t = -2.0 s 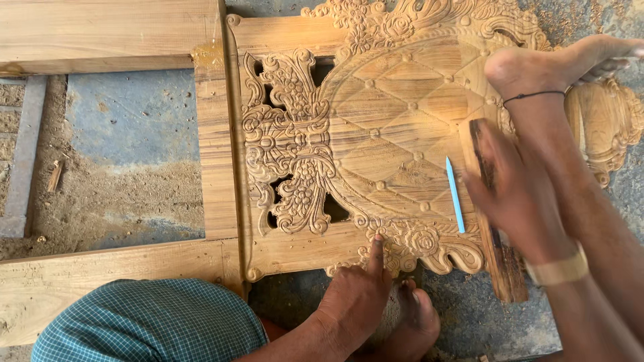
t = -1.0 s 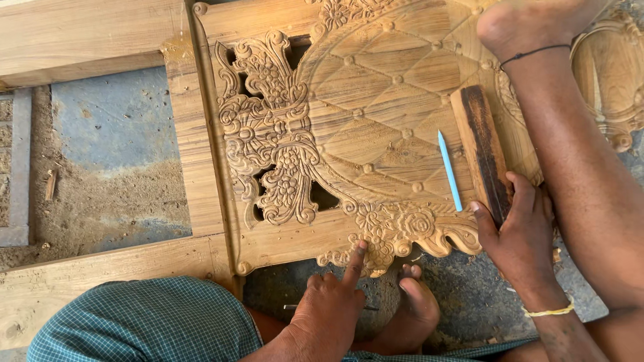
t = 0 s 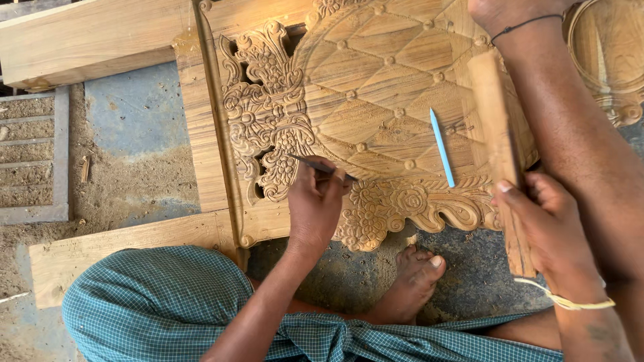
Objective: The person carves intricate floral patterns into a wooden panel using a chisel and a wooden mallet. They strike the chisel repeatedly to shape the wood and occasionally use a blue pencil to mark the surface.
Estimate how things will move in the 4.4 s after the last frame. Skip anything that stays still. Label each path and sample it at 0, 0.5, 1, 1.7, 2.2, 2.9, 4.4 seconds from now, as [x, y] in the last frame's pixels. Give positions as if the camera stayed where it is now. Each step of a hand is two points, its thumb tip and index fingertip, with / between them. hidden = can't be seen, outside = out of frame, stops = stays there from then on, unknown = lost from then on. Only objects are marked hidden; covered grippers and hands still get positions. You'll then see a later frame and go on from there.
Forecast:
wooden block mallet: [502, 166] [510, 163] [500, 159] [491, 160] [485, 160] stops
thin metal chisel: [322, 167] [313, 172] [391, 212] [399, 216] [406, 218] [407, 221] [421, 240]
left hand: [337, 174]/[332, 171] [330, 172]/[327, 170] [374, 245]/[362, 222] [425, 258]/[370, 210] [434, 260]/[375, 217] [422, 252]/[377, 217] [435, 268]/[406, 256]
right hand: [497, 185]/[498, 181] [481, 195]/[495, 183] [477, 188]/[504, 171] [471, 191]/[506, 173] [468, 191]/[502, 171] stops

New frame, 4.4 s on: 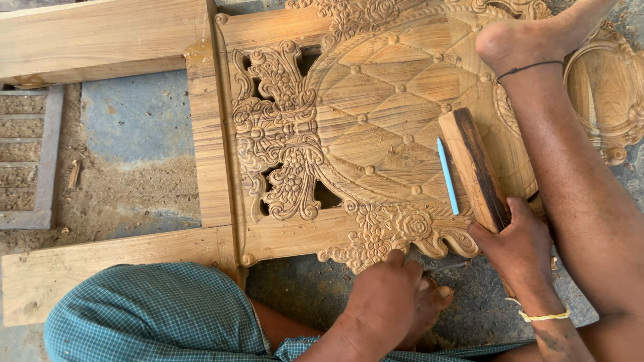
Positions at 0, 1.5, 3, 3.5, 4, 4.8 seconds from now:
wooden block mallet: [484, 196] [364, 131] [388, 174] [421, 184] [375, 210] [439, 166]
thin metal chisel: [425, 271] [324, 184] [339, 198] [335, 211] [349, 200] [372, 182]
left hand: [439, 301]/[409, 287] [338, 195]/[331, 186] [348, 214]/[349, 210] [353, 208]/[342, 210] [358, 216]/[354, 220] [376, 196]/[373, 187]
right hand: [467, 224]/[495, 208] [408, 168]/[407, 135] [437, 225]/[441, 172] [435, 240]/[452, 205] [432, 244]/[430, 190] [469, 212]/[478, 165]

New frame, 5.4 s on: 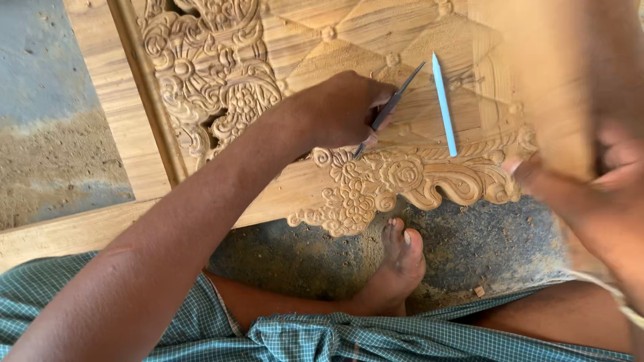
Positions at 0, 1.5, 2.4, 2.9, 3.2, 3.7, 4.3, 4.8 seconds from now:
wooden block mallet: [558, 116] [582, 188] [484, 68] [460, 118] [406, 133] [420, 170] [461, 123] [493, 115]
thin metal chisel: [388, 109] [419, 138] [373, 77] [316, 170] [298, 186] [322, 159] [350, 127] [384, 98]
left hand: [374, 134]/[380, 129] [386, 152]/[414, 140] [354, 122]/[368, 89] [336, 157]/[321, 161] [338, 160]/[321, 159] [374, 162]/[363, 153] [351, 131]/[351, 126] [368, 125]/[379, 106]
right hand: [502, 177]/[520, 152] [514, 256]/[534, 238] [497, 142]/[512, 104] [463, 204]/[478, 156] [471, 223]/[486, 153] [468, 176]/[467, 113] [503, 172]/[511, 129] [522, 162]/[526, 145]

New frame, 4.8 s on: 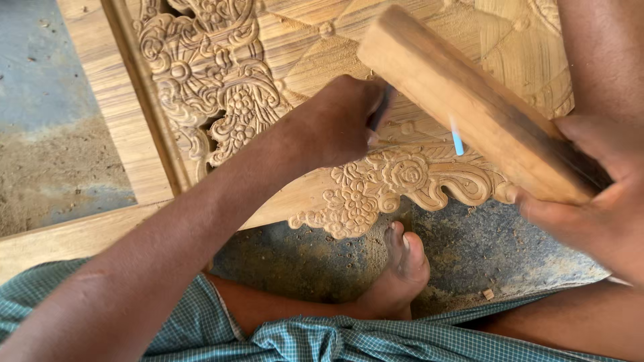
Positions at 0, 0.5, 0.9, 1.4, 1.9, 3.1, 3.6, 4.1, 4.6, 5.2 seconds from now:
wooden block mallet: [498, 121] [544, 163] [587, 189] [581, 210] [572, 249] [530, 103] [477, 165] [460, 162] [495, 52] [361, 161]
thin metal chisel: [380, 109] [407, 126] [420, 125] [409, 126] [421, 147] [372, 84] [310, 136] [323, 131] [316, 128] [319, 145]
left hand: [365, 136]/[376, 116] [386, 137]/[398, 132] [394, 148]/[407, 138] [388, 147]/[409, 131] [392, 153]/[418, 156] [355, 121]/[359, 108] [330, 147]/[320, 137] [339, 148]/[327, 134] [334, 148]/[324, 139] [334, 166]/[329, 165]
right hand: [531, 170]/[535, 152] [535, 234]/[556, 221] [510, 232]/[535, 210] [516, 239]/[546, 212] [519, 259]/[544, 237] [510, 163]/[523, 129] [463, 232]/[475, 199] [446, 224]/[460, 184] [446, 146]/[436, 63] [414, 169]/[380, 88]

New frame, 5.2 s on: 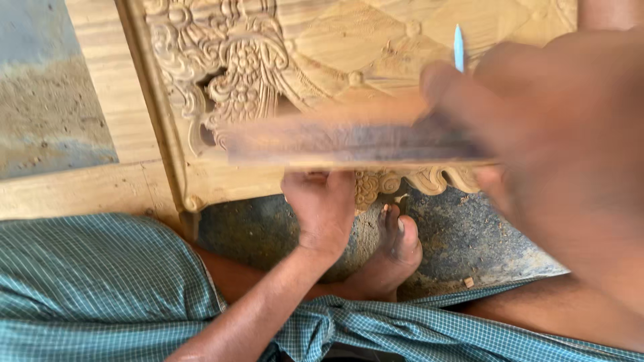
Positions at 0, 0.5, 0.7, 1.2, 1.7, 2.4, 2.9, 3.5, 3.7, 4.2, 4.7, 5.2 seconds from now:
wooden block mallet: [397, 136] [430, 103] [483, 55] [493, 62] [432, 99] [346, 200] [405, 101] [607, 312] [583, 151] [557, 125] [515, 150] [433, 156]
thin metal chisel: [330, 125] [330, 139] [338, 105] [357, 92] [335, 137] hidden hidden [439, 119] [432, 120] [416, 113] [321, 130] [326, 174]
left hand: [343, 148]/[338, 147] [343, 135]/[341, 122] [353, 125]/[348, 114] [364, 118]/[355, 73] [350, 133]/[342, 118] [367, 188]/[361, 180] [376, 128]/[377, 115] [405, 138]/[417, 137] [409, 130]/[415, 138] [398, 126]/[415, 108] [348, 139]/[335, 128] [343, 157]/[342, 162]
right hand: [449, 148]/[436, 55] [461, 121]/[481, 49] [506, 126]/[502, 43] [533, 125]/[539, 75] [480, 125]/[483, 69] [427, 202]/[405, 117] [503, 190]/[514, 136] [563, 260]/[587, 247] [571, 253]/[593, 252] [560, 206]/[579, 201] [509, 206]/[529, 181] [483, 177]/[497, 119]

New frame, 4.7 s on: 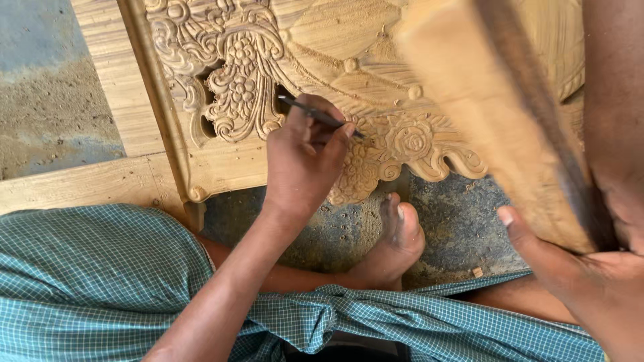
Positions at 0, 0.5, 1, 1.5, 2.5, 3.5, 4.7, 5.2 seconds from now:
wooden block mallet: [518, 136] [433, 139] [341, 152] [411, 80] hidden outside [535, 18] [544, 27]
thin metal chisel: [321, 117] [327, 161] [338, 157] [349, 153] [343, 67] [335, 65] [344, 80] [351, 79]
left hand: [349, 125]/[335, 115] [344, 145]/[342, 149] [348, 158]/[343, 158] [371, 166]/[375, 161] [357, 88]/[355, 78] [354, 87]/[343, 73] [362, 92]/[352, 80] [366, 98]/[356, 85]
right hand: [511, 193]/[533, 168] [485, 161]/[500, 100] [409, 164]/[395, 82] [492, 159]/[512, 109] [559, 132]/[601, 120] [463, 74]/[495, 38] [473, 86]/[492, 45] [478, 88]/[491, 46]

